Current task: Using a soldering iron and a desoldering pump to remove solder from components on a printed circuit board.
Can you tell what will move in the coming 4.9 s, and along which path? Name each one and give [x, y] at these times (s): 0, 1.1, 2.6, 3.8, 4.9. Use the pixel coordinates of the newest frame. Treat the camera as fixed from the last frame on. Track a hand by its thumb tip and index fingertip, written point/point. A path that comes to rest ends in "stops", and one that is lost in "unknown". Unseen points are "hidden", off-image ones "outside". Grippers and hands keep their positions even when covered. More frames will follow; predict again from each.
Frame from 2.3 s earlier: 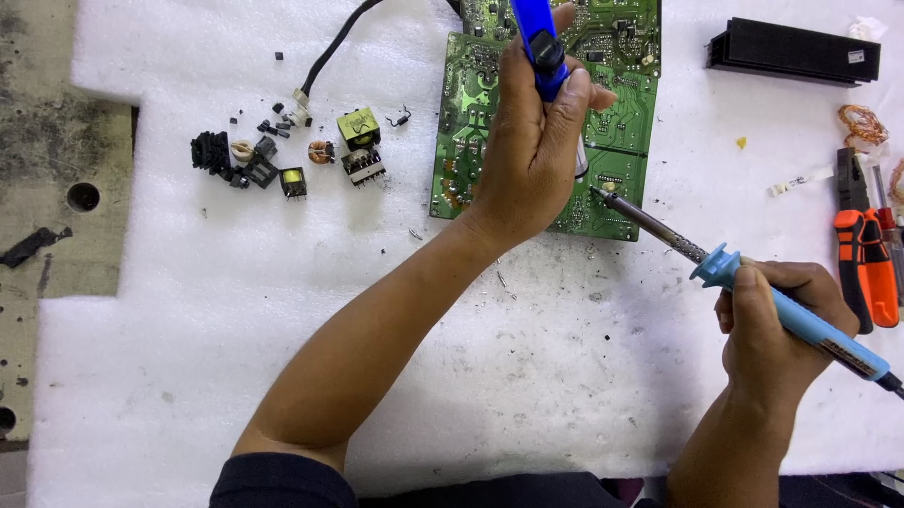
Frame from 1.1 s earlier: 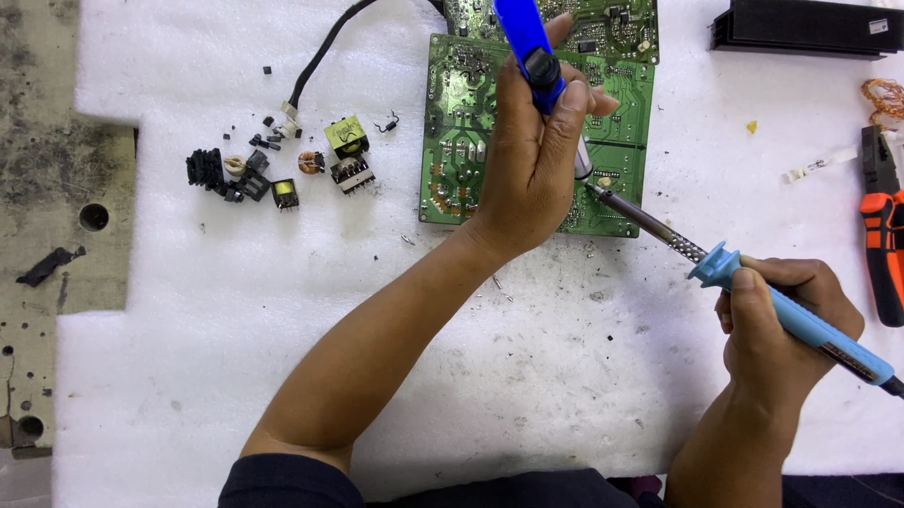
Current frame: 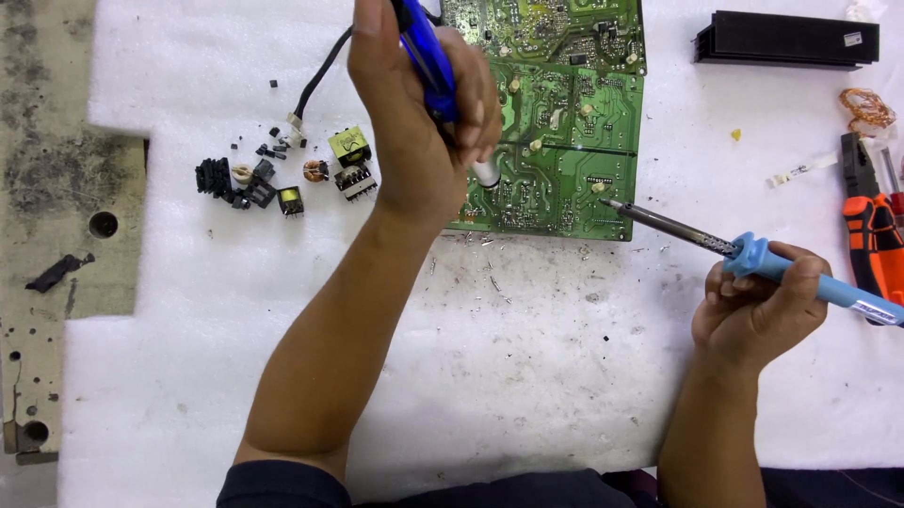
light blue soldering iron: [749, 257] [736, 256] [735, 245] [716, 259] [712, 266]
blue and silver desoldering pump: [442, 99] [442, 74] [47, 55] [436, 38] [540, 96]
left hand: [381, 20]/[463, 113] [460, 46]/[446, 13] outside [467, 24]/outside [568, 108]/[535, 29]
right hand: [814, 260]/[768, 256] [797, 262]/[759, 257] [773, 255]/[765, 245] [744, 262]/[752, 261] [747, 277]/[746, 272]

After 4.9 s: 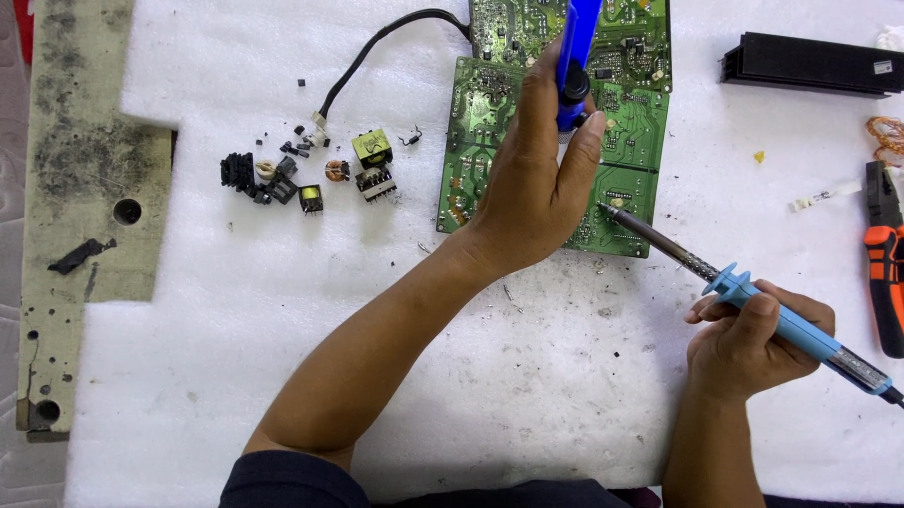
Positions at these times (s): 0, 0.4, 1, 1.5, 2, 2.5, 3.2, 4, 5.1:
light blue soldering iron: [732, 286] [732, 287] [720, 281] [720, 274] [740, 271] [727, 273] [734, 251] [746, 260] [822, 262]
blue and silver desoldering pump: [571, 107] [572, 109] [579, 103] [585, 103] [589, 105] [593, 106] [591, 106] [559, 105] [629, 128]
left hand: [597, 121]/[570, 41] [602, 123]/[574, 43] [603, 123]/[573, 43] [610, 124]/[582, 40] [614, 128]/[586, 43] [618, 128]/[592, 43] [616, 126]/[591, 43] [585, 107]/[559, 42] [651, 152]/[647, 89]
right hand: [767, 299]/[766, 295] [763, 299]/[765, 296] [731, 270]/[766, 294] [724, 275]/[765, 281] [758, 268]/[774, 279] [728, 284]/[760, 266] [741, 251]/[770, 248] [766, 253]/[782, 269] [868, 268]/[836, 269]

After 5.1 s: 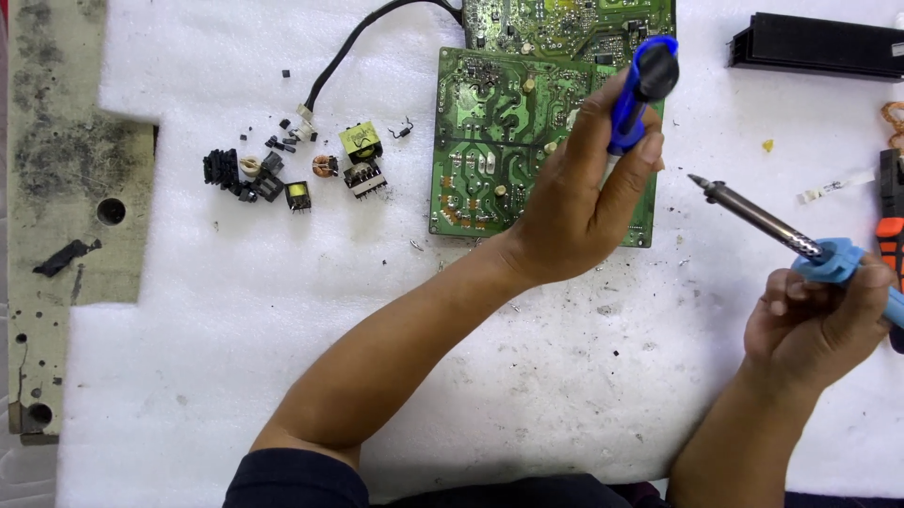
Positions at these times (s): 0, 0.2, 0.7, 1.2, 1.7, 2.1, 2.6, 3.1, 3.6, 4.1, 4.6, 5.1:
light blue soldering iron: [831, 261] [787, 265] [760, 266] [754, 265] [754, 265] [749, 265] [749, 264] [750, 264] [747, 265] [734, 280] [743, 257] [748, 249]
blue and silver desoldering pump: [627, 124] [561, 109] [474, 74] [482, 57] [538, 87] [521, 75] [533, 83] [527, 79] [525, 77] [528, 84] [534, 78] [554, 107]
left hand: [650, 150]/[647, 81] [545, 89]/[620, 107] [467, 30]/[490, 36] [525, 44]/[520, 11] [574, 89]/[584, 54] [557, 74]/[575, 46] [578, 85]/[586, 63] [571, 80]/[580, 56] [569, 76]/[577, 54] [571, 89]/[570, 50] [566, 74]/[558, 6] [587, 111]/[569, 42]
right hand: [880, 268]/[846, 268] [827, 266]/[814, 267] [799, 265]/[793, 265] [792, 266]/[788, 264] [789, 269]/[786, 264] [786, 266]/[781, 265] [784, 265]/[780, 263] [786, 266]/[782, 263] [782, 268]/[779, 266] [743, 285]/[764, 275] [751, 270]/[779, 246] [753, 264]/[786, 236]

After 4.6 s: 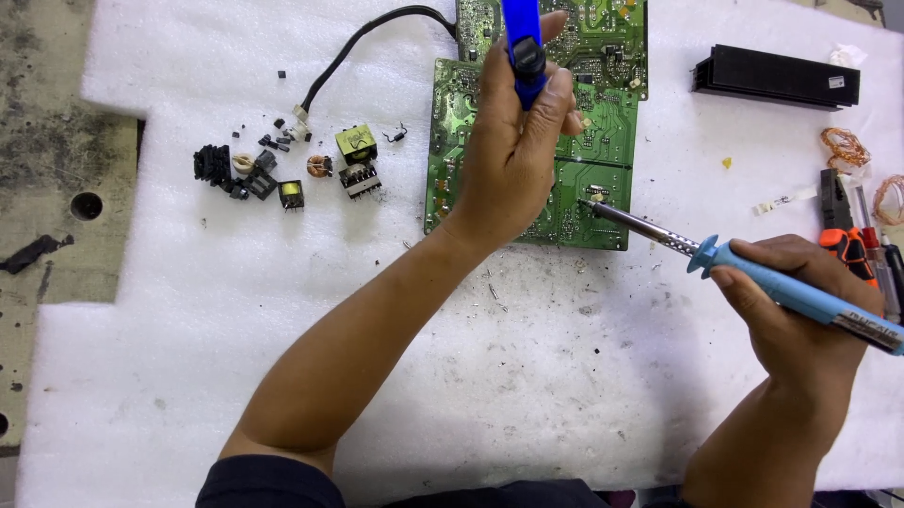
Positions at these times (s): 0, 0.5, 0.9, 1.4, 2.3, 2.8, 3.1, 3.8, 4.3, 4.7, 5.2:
light blue soldering iron: [710, 257] [715, 249] [718, 246] [708, 272] [740, 273] [715, 266] [715, 266] [711, 273] [700, 287] [702, 283] [711, 272]
blue and silver desoldering pump: [531, 85] [548, 113] [554, 113] [561, 115] [563, 103] [447, 69] [448, 70] [522, 82] [554, 97] [581, 118] [553, 103]
left hand: [561, 82]/[554, 20] [578, 117]/[562, 54] [585, 116]/[568, 56] [590, 120]/[579, 55] [598, 106]/[600, 59] [420, 6]/[453, 61] [424, 7]/[454, 61] [559, 88]/[552, 46] [581, 106]/[579, 43] [602, 136]/[599, 76] [584, 111]/[572, 45]
right hand: [718, 268]/[741, 246] [720, 263]/[747, 238] [723, 261]/[751, 230] [715, 271]/[736, 267] [774, 281]/[759, 269] [739, 275]/[743, 268] [739, 276]/[743, 268] [732, 277]/[738, 277] [704, 297]/[732, 287] [709, 282]/[732, 284] [727, 264]/[743, 278]

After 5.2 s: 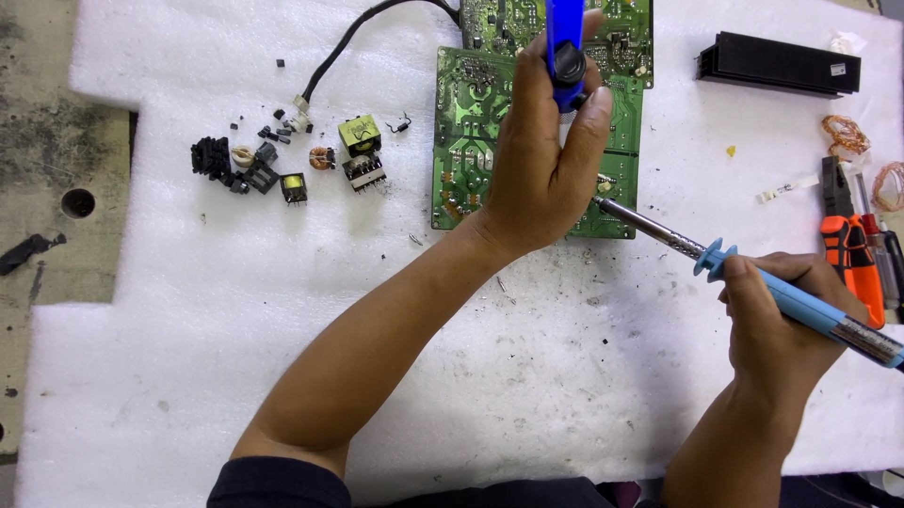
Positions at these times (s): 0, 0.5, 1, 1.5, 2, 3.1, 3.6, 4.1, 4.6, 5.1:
light blue soldering iron: [719, 261] [712, 271] [710, 270] [784, 256] [751, 253] [723, 248] [720, 257] [703, 287] stops
blue and silver desoldering pump: [568, 89] [584, 104] [592, 110] [635, 127] [529, 84] [510, 44] [519, 53] [542, 77] [570, 69] [587, 103]
left hand: [599, 97]/[588, 28] [613, 116]/[607, 47] [620, 120]/[616, 50] [652, 151]/[651, 89] [516, 9]/[563, 96] [543, 39]/[543, 29] [555, 48]/[551, 42] [581, 82]/[578, 34] [599, 81]/[587, 18] [617, 114]/[614, 39]
right hand: [735, 252]/[751, 266] [723, 270]/[740, 272] [720, 278]/[738, 269] [824, 265]/[796, 254] [790, 257]/[767, 250] [753, 252]/[743, 241] [741, 261]/[739, 252] [728, 291]/[736, 292] [720, 278]/[740, 284] [719, 280]/[742, 280]

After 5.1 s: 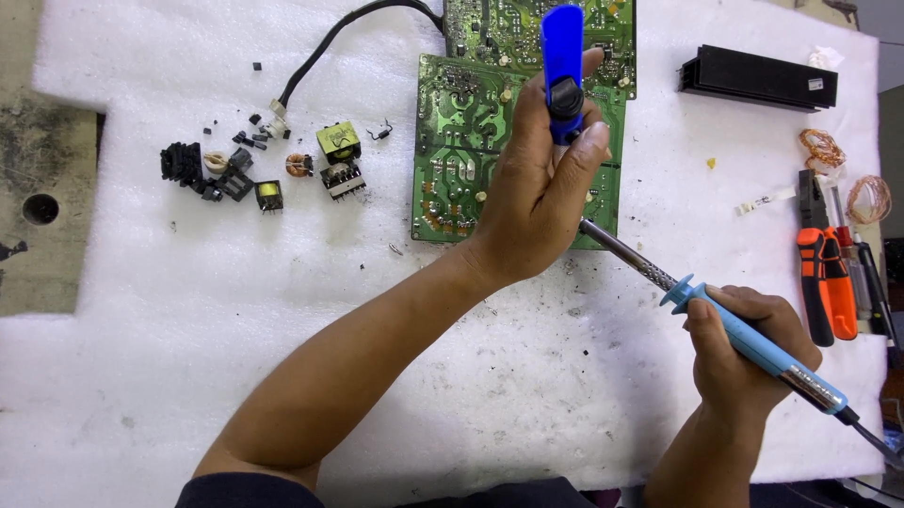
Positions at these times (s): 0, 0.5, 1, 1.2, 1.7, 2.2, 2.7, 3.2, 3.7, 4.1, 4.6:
light blue soldering iron: [686, 296] [689, 294] [746, 274] [764, 277] [704, 273] [699, 272] [701, 272] [699, 273] [696, 285] [680, 310] [664, 311]
blue and silver desoldering pump: [565, 119] [572, 132] [594, 144] [602, 138] [511, 91] [486, 79] [484, 73] [491, 77] [491, 65] [520, 85] [527, 85]
left hand: [594, 131]/[592, 55] [602, 145]/[603, 75] [623, 160]/[628, 93] [628, 159]/[643, 105] [511, 28]/[513, 75] [482, 19]/[498, 47] [489, 35]/[499, 48] [503, 37]/[503, 39] [531, 51]/[520, 34] [569, 86]/[545, 56] [556, 87]/[545, 43]
right hand: [697, 294]/[719, 294] [702, 294]/[721, 290] [773, 271]/[762, 292] [804, 280]/[759, 300] [738, 271]/[725, 275] [729, 269]/[720, 270] [732, 270]/[721, 271] [729, 272]/[720, 271] [723, 285]/[720, 284] [696, 310]/[709, 315] [678, 307]/[701, 324]

